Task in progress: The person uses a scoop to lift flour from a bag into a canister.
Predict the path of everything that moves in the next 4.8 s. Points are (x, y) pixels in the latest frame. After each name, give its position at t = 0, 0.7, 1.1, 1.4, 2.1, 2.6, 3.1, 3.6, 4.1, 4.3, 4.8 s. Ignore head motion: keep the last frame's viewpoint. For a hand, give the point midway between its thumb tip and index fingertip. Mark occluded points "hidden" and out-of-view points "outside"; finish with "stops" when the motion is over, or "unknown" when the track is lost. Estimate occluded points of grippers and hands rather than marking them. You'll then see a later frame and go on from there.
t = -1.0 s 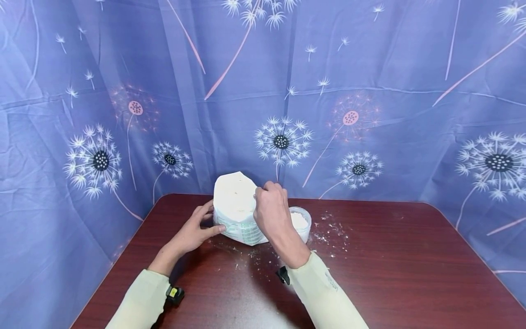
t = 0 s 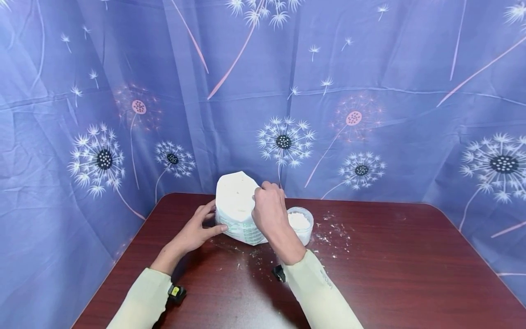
translucent plastic scoop: hidden hidden hidden hidden hidden (256, 195) (258, 193) (260, 193) (263, 194) (265, 194) (274, 194)
right hand: (259, 200) (256, 202) (256, 202) (256, 202) (262, 195) (264, 189) (270, 188) (276, 188) (281, 189) (284, 190) (293, 191)

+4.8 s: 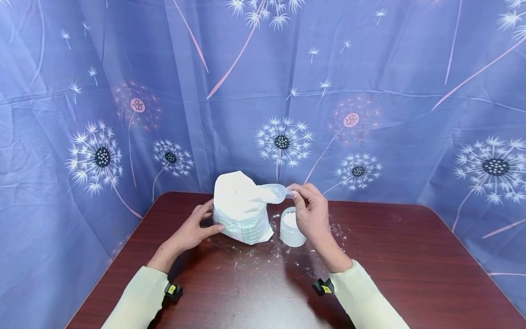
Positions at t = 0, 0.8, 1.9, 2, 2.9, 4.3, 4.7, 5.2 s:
translucent plastic scoop: (272, 194) (289, 196) (311, 201) (312, 202) (310, 209) stops
right hand: (291, 191) (311, 193) (335, 196) (335, 196) (327, 200) stops

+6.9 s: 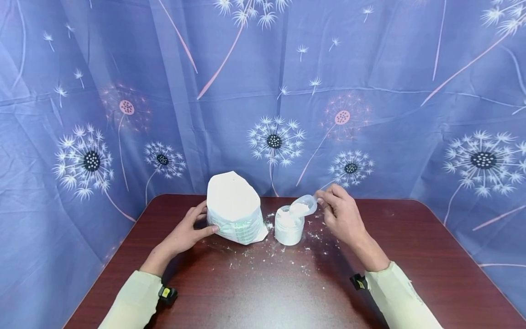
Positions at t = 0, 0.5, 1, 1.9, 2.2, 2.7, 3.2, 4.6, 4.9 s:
translucent plastic scoop: (305, 206) (308, 206) (309, 205) (310, 203) (313, 202) (312, 201) (326, 202) (324, 220) (323, 223)
right hand: (320, 197) (322, 196) (323, 196) (326, 193) (330, 193) (331, 198) (345, 202) (338, 224) (338, 231)

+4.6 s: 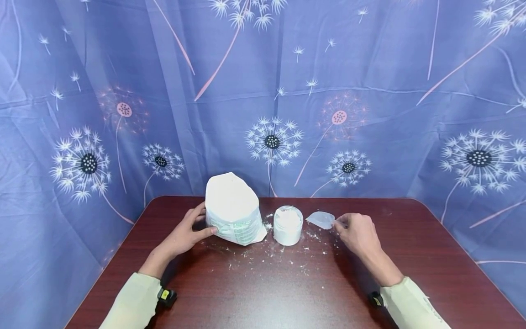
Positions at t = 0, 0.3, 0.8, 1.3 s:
right hand: (337, 223) (337, 231) (335, 238) (334, 241)

